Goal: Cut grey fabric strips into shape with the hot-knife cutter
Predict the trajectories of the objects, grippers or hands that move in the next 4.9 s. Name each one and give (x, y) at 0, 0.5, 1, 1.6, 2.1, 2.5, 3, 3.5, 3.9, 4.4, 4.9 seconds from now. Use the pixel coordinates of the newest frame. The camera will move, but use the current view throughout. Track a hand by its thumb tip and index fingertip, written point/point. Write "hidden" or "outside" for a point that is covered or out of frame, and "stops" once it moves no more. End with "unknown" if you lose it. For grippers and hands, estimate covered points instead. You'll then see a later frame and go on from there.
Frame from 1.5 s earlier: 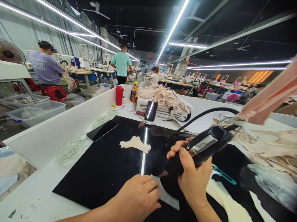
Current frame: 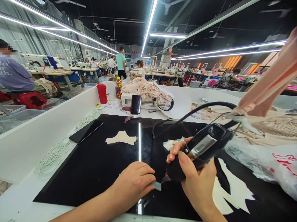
black hot-knife cutter: (199, 150) (198, 153) (199, 153) (202, 159) (186, 150) (151, 141) (150, 139) (146, 142) (143, 142) (142, 146) (166, 140)
thin grey fabric piece: (155, 184) (156, 186) (157, 187) (157, 187) (141, 176) (135, 179) (136, 178) (133, 180) (131, 180) (128, 181) (136, 184)
left hand: (157, 187)/(157, 182) (155, 187)/(156, 184) (155, 187)/(155, 186) (155, 189)/(157, 187) (122, 183)/(127, 171) (122, 184)/(123, 178) (121, 187)/(125, 181) (120, 192)/(125, 185) (119, 189)/(124, 186) (115, 181)/(122, 178) (121, 188)/(126, 191)
right hand: (177, 148)/(186, 144) (175, 152)/(184, 147) (175, 153)/(183, 147) (176, 158)/(182, 152) (165, 149)/(172, 142) (132, 143)/(141, 135) (131, 141)/(140, 135) (127, 146)/(135, 138) (126, 144)/(134, 138) (123, 149)/(131, 142) (146, 140)/(157, 134)

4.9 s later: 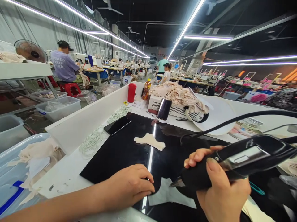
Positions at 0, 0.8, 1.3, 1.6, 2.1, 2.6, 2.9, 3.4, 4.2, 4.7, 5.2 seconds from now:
black hot-knife cutter: (234, 162) (220, 163) (223, 170) (223, 174) (233, 174) (246, 170) (229, 160) (221, 157) (237, 174) (237, 180) (262, 178)
thin grey fabric piece: (168, 193) (168, 194) (166, 197) (164, 197) (166, 192) (162, 177) (164, 184) (164, 185) (164, 184) (164, 184) (171, 182)
left hand: (152, 192)/(156, 196) (158, 219)/(171, 186) outside/(174, 187) outside/(177, 184) (159, 211)/(164, 193) (151, 161)/(154, 162) (171, 212)/(173, 179) (169, 212)/(171, 178) (169, 212)/(172, 177) (169, 211)/(174, 177) (159, 181)/(164, 185)
right hand: (203, 153)/(212, 149) (190, 156)/(198, 150) (191, 164)/(198, 156) (190, 168)/(194, 158) (199, 167)/(204, 158) (211, 160)/(221, 155) (202, 153)/(212, 150) (197, 151)/(206, 149) (205, 163)/(214, 158) (203, 170)/(211, 163) (223, 164)/(235, 163)

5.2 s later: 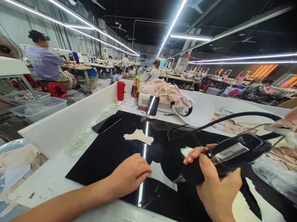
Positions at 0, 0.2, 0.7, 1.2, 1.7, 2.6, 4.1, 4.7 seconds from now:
black hot-knife cutter: (225, 157) (225, 153) (211, 157) (209, 160) (216, 159) (213, 170) (238, 161) (238, 161)
thin grey fabric piece: (158, 173) (158, 175) (158, 179) (156, 177) (159, 176) (158, 177) hidden (155, 181)
left hand: (148, 173)/(152, 176) (151, 181)/(156, 182) (152, 190)/(160, 183) (151, 189)/(159, 182) (151, 197)/(160, 183) (153, 201)/(162, 186) unknown
right hand: (197, 150)/(207, 147) (197, 148)/(207, 144) (182, 154)/(191, 148) (182, 154)/(189, 149) (187, 154)/(196, 148) (182, 165)/(190, 158) (205, 153)/(216, 150) (206, 151)/(217, 150)

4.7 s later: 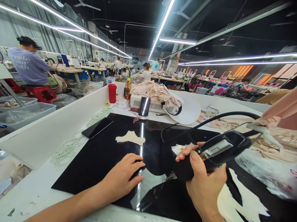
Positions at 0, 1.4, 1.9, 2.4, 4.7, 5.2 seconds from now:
black hot-knife cutter: (213, 154) (221, 146) stops
thin grey fabric piece: (148, 182) (140, 168) (133, 150) (132, 138) (130, 138) (130, 138)
left hand: (141, 177)/(146, 166) (137, 165)/(138, 157) (131, 148)/(133, 139) (127, 134)/(132, 127) (103, 172)/(110, 173) (98, 172)/(108, 173)
right hand: (190, 148)/(199, 146) (147, 158)/(146, 157) (139, 151)/(140, 154) (137, 134)/(136, 137) unknown

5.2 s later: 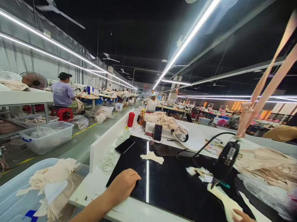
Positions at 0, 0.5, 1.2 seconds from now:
left hand: (134, 180)/(142, 181) (132, 177)/(137, 177) (126, 177)/(131, 174)

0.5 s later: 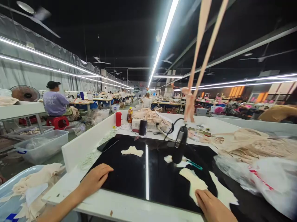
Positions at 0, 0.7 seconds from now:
right hand: (203, 199)/(196, 201) (192, 190)/(193, 198)

